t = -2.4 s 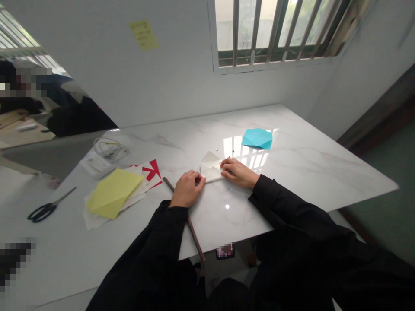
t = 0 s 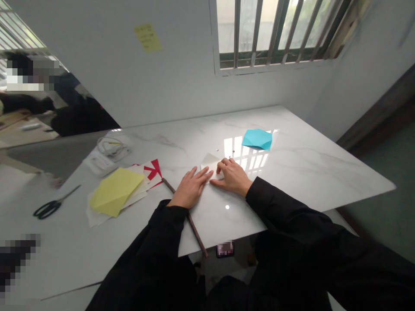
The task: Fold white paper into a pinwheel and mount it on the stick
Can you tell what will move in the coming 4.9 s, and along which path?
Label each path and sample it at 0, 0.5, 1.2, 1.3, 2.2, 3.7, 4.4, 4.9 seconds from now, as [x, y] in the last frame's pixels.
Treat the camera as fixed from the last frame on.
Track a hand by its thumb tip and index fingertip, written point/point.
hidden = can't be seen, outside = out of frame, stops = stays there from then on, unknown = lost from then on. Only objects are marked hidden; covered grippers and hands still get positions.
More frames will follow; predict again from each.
white folded paper: [211, 167] [211, 165] [212, 167] [212, 167] [212, 167] [212, 170] [218, 177] [217, 173]
right hand: [211, 180]/[218, 174] [211, 177]/[217, 174] [228, 172]/[219, 174] [227, 172]/[218, 175] [224, 176]/[215, 177] [214, 181]/[208, 184] [234, 171]/[220, 176] [233, 170]/[220, 168]

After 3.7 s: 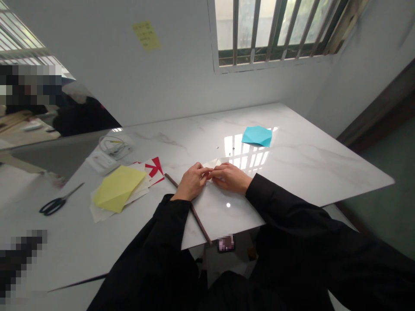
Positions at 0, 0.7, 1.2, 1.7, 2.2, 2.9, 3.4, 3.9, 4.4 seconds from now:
white folded paper: [211, 168] [217, 175] [217, 170] [214, 166] stops
left hand: [208, 173]/[214, 171] [205, 175]/[213, 172] [209, 182]/[216, 172] [209, 175]/[209, 176] [208, 178]/[210, 169] [207, 176]/[207, 176] [205, 175]/[205, 175] stops
right hand: [214, 178]/[208, 181] [234, 168]/[219, 173] [232, 167]/[220, 166] [231, 172]/[218, 167] [223, 172]/[222, 172] [224, 172]/[222, 170] [224, 169]/[223, 171] [226, 170]/[223, 168] [227, 168]/[225, 168]

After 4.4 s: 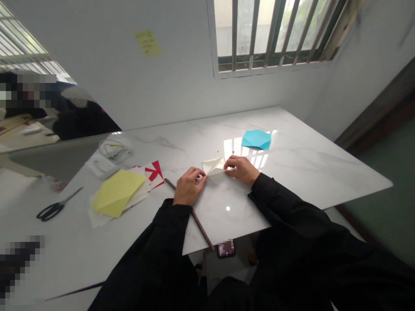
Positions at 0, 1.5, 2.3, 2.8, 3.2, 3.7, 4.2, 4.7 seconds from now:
left hand: [205, 176]/[206, 178] [207, 177]/[206, 180] [207, 178]/[206, 180] [209, 179]/[207, 181] [213, 177]/[215, 166] [214, 176]/[215, 170] [213, 175]/[216, 172] [213, 176]/[216, 169]
right hand: [228, 172]/[225, 171] [227, 171]/[227, 172] [228, 176]/[228, 178] [226, 174]/[226, 176] [226, 175]/[225, 176] [221, 172]/[224, 175] [221, 171]/[223, 173] [221, 171]/[217, 167]

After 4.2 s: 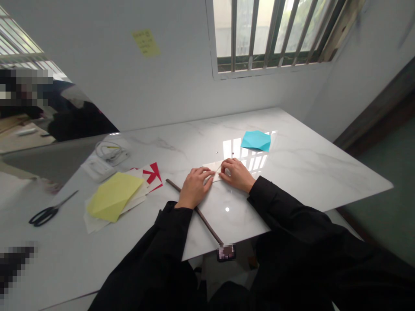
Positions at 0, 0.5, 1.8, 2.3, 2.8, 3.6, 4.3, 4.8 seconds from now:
left hand: [212, 177]/[216, 174] [212, 178]/[215, 171] [212, 179]/[214, 180] [214, 183]/[214, 183] [214, 186]/[215, 185] [214, 187]/[213, 188] [211, 184]/[212, 184] [209, 181]/[209, 181]
right hand: [221, 173]/[222, 175] [220, 173]/[217, 169] [221, 172]/[218, 171] [222, 177]/[223, 176] [221, 175]/[223, 176] [221, 176]/[223, 175] [221, 176]/[223, 172] [231, 175]/[232, 174]

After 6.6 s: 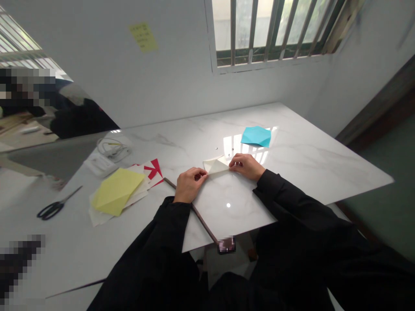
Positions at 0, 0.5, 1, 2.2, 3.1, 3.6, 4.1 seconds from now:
left hand: [207, 175]/[207, 176] [209, 178]/[207, 180] [209, 178]/[208, 180] [211, 177]/[207, 179] [217, 178]/[215, 174] [216, 177]/[213, 175] [214, 177]/[213, 166]
right hand: [231, 168]/[230, 169] [230, 169]/[230, 170] [228, 171]/[227, 173] [228, 171]/[229, 172] [223, 173]/[221, 169] stops

